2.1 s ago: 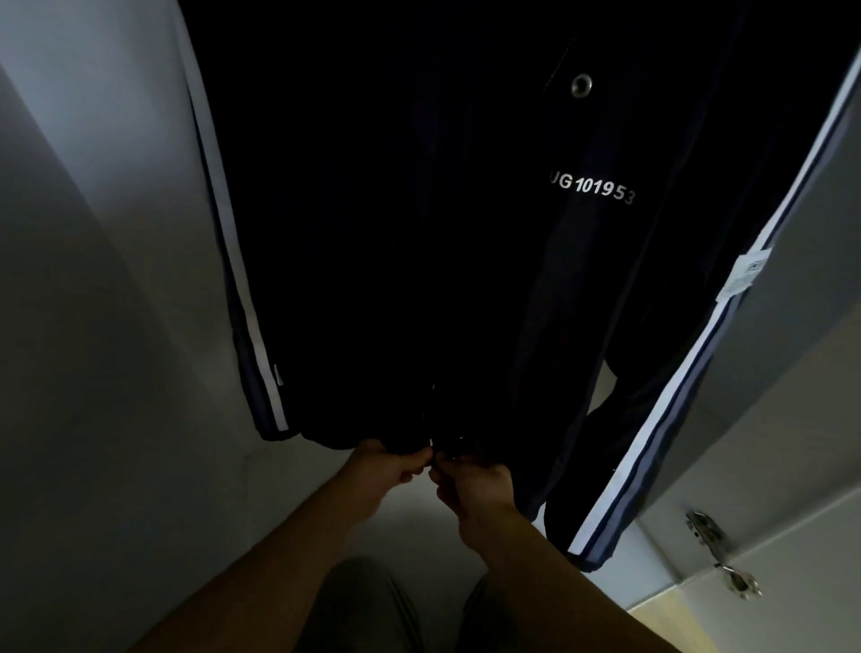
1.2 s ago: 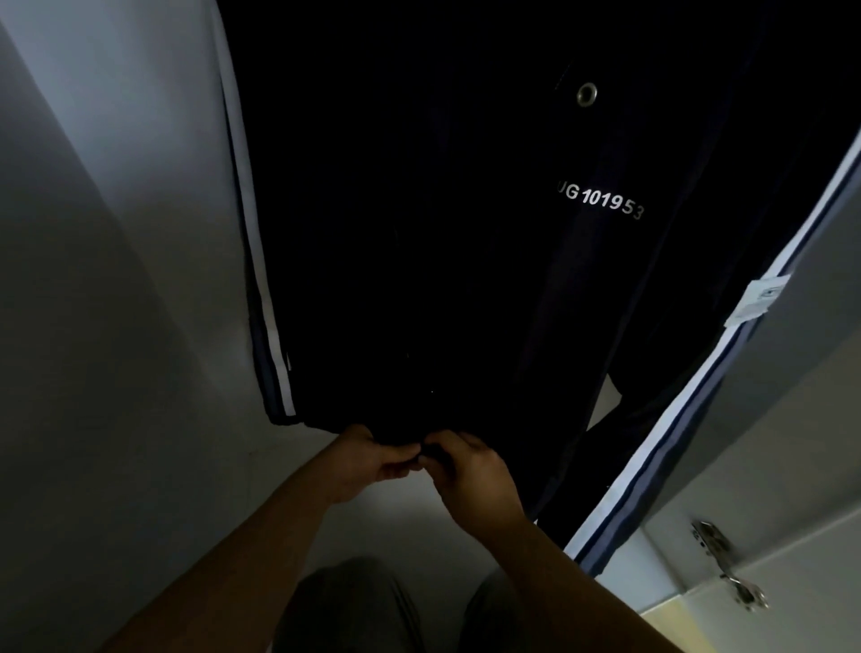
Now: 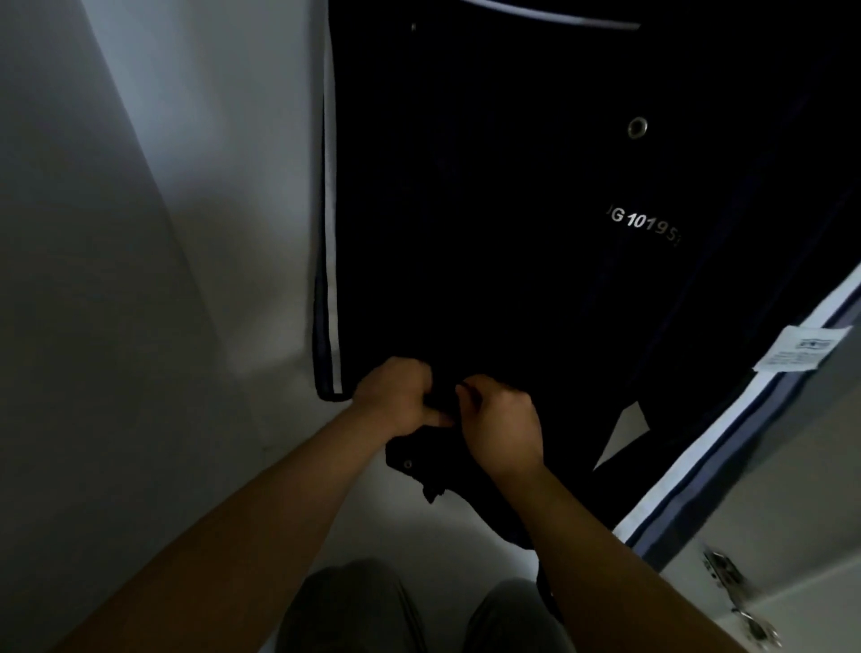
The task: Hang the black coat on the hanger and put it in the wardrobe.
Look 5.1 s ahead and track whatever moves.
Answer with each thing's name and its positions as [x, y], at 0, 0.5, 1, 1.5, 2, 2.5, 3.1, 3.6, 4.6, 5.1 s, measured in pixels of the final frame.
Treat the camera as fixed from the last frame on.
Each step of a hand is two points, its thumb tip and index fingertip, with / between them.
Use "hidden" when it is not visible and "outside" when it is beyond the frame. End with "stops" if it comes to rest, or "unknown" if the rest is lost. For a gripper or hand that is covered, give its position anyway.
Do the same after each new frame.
black coat with striped sleeves: [504, 256] [501, 247] [512, 251] [538, 284] [505, 278] [521, 281] [515, 252] [530, 226] [503, 218] [515, 229]
left hand: [454, 422]/[432, 407] [433, 414]/[414, 414] [476, 320]/[479, 327] [481, 319]/[453, 329] [476, 323]/[453, 317] outside outside outside outside outside
right hand: [463, 383]/[462, 383] [493, 283]/[494, 284] [491, 291]/[488, 291] [591, 23]/[588, 45] outside outside outside outside outside [495, 11]/[581, 31]

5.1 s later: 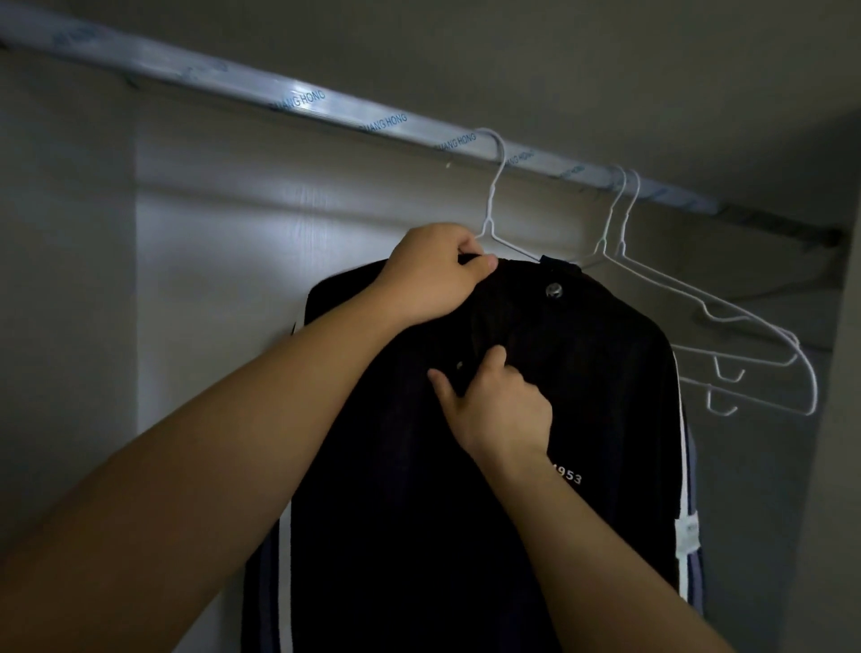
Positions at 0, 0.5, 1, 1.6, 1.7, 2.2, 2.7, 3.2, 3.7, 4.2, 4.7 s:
black coat with striped sleeves: [464, 505] [461, 496] [451, 498] [455, 502] [455, 501] [448, 502] [450, 505] [457, 507] [459, 478] [447, 494] [445, 498]
left hand: [493, 256]/[484, 262] [436, 225]/[420, 232] [466, 328]/[460, 356] [460, 343]/[454, 360] [449, 345]/[440, 367] [444, 347]/[439, 368] [437, 351]/[435, 372] [432, 439]/[430, 447] outside outside outside
right hand: [435, 366]/[487, 372] [457, 364]/[472, 379] [451, 354]/[473, 365] [456, 368]/[467, 379] [459, 366]/[466, 376] [466, 364]/[456, 362] [454, 366]/[455, 378] [449, 458]/[453, 500] outside outside outside

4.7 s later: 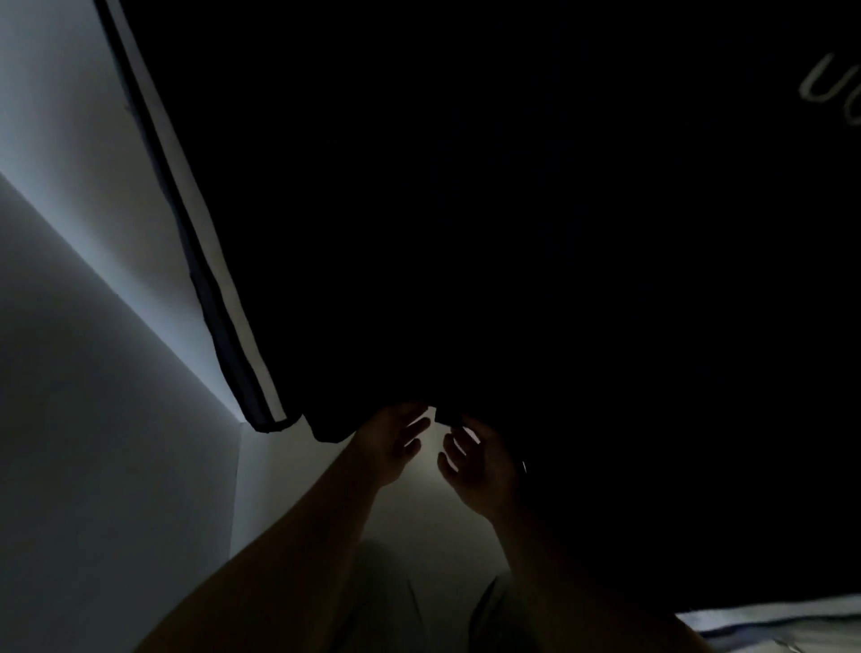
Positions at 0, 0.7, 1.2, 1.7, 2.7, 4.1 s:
black coat with striped sleeves: [498, 202] [488, 214] [497, 210] [543, 291] [596, 107] [437, 114]
left hand: [404, 402]/[425, 398] [395, 504]/[399, 504] [373, 541]/[381, 545] [345, 149]/[346, 159] unknown
right hand: [458, 423]/[446, 417] [424, 523]/[421, 502] [429, 557]/[425, 546] [565, 110]/[555, 159] unknown

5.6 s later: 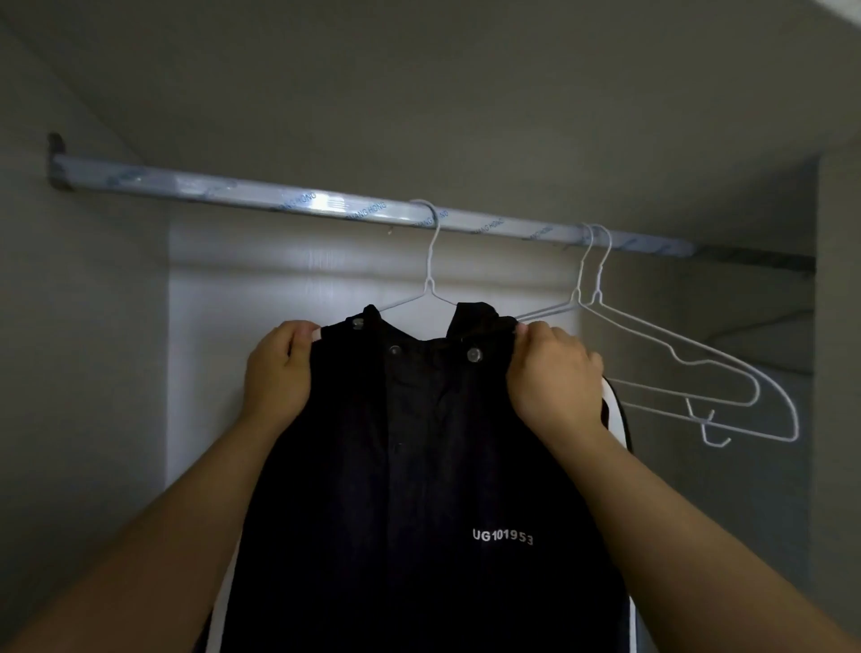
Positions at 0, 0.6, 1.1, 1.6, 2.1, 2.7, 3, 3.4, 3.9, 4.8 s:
black coat with striped sleeves: [417, 525] [419, 514] [427, 502] [426, 479] [425, 472] [440, 464] [436, 472] [432, 491] [419, 521] [144, 565]
white wire hanger: [429, 292] [429, 292] [429, 292] [429, 292] [429, 292] [429, 292] [429, 292] [429, 292] [411, 291] [170, 288]
left hand: [303, 329]/[320, 339] [273, 328]/[280, 350] [356, 290]/[343, 349] [352, 341]/[345, 345] [356, 277]/[368, 280] [322, 292]/[318, 290] [313, 313]/[307, 317] [349, 326]/[346, 330] [420, 262]/[414, 291] [178, 250]/[166, 232]
right hand: [531, 332]/[530, 355] [527, 329]/[536, 350] [508, 282]/[512, 321] [515, 321]/[520, 331] [523, 305]/[523, 310] [531, 297]/[540, 311] [539, 308]/[556, 313] [510, 306]/[531, 336] [466, 326]/[490, 354] [235, 277]/[257, 342]

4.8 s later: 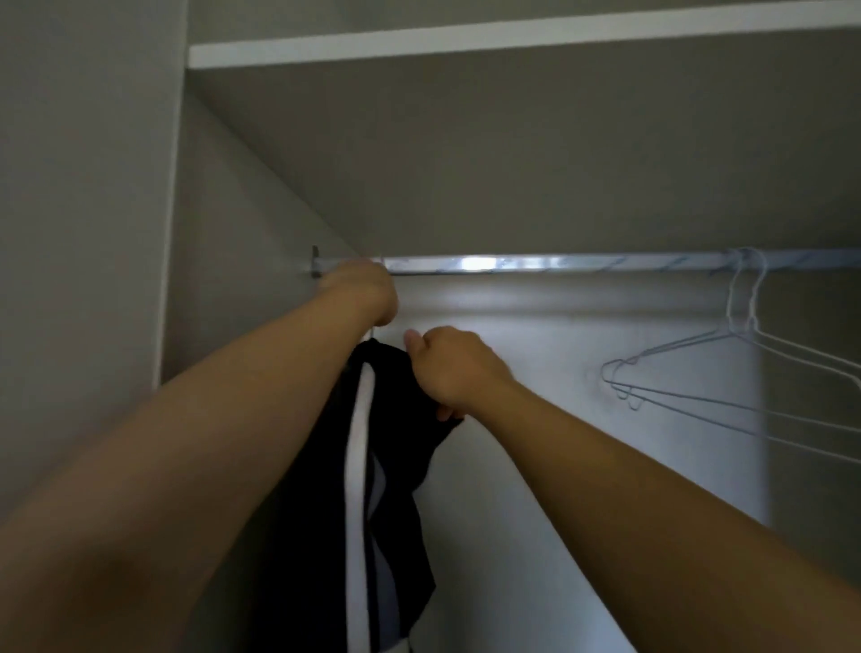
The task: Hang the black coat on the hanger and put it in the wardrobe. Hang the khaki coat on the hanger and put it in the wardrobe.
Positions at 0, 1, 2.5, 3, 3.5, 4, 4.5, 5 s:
black coat with striped sleeves: [357, 518] [427, 430] hidden hidden hidden hidden hidden hidden
left hand: [378, 310]/[371, 298] [752, 337]/[764, 352] unknown
right hand: [410, 328]/[424, 370] [860, 408]/[859, 377] unknown

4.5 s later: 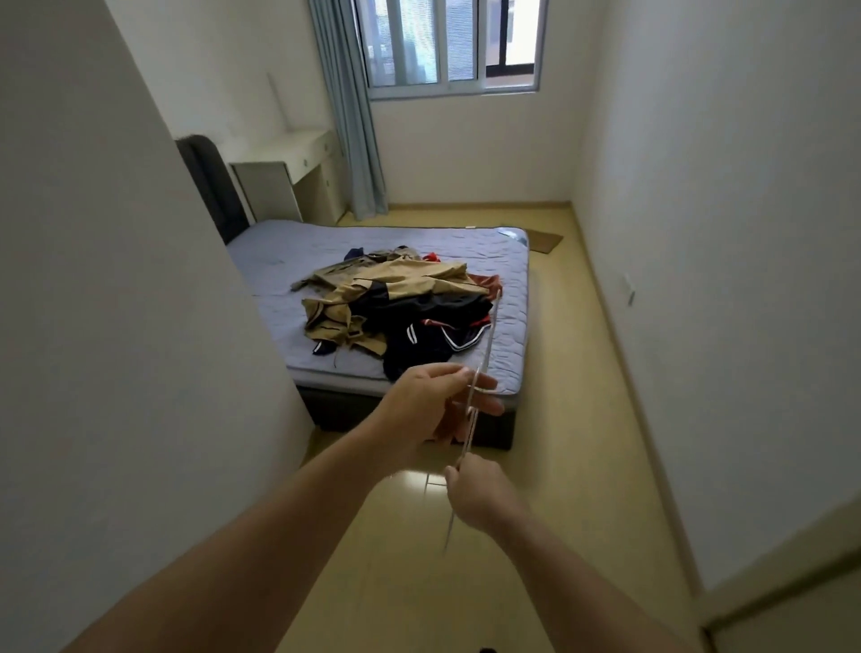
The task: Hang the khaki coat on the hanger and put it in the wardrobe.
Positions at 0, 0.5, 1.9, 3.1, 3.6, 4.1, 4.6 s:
white wire hanger: [471, 417] [444, 306] [370, 262] [379, 265] [402, 236] [478, 165] [507, 64]
khaki coat: [386, 287] [386, 287] [381, 277] [380, 281] [394, 268] [464, 229] [531, 235]
left hand: [467, 371]/[489, 386] [421, 275]/[425, 284] [334, 281]/[335, 284] [360, 277]/[357, 284] [412, 198]/[411, 202] [433, 77]/[438, 97] [483, 91]/[512, 55]
right hand: [446, 464]/[454, 481] [429, 306]/[430, 318] [362, 265]/[362, 266] [369, 265]/[371, 268] [376, 233]/[402, 240] [463, 164]/[480, 166] [499, 83]/[509, 71]

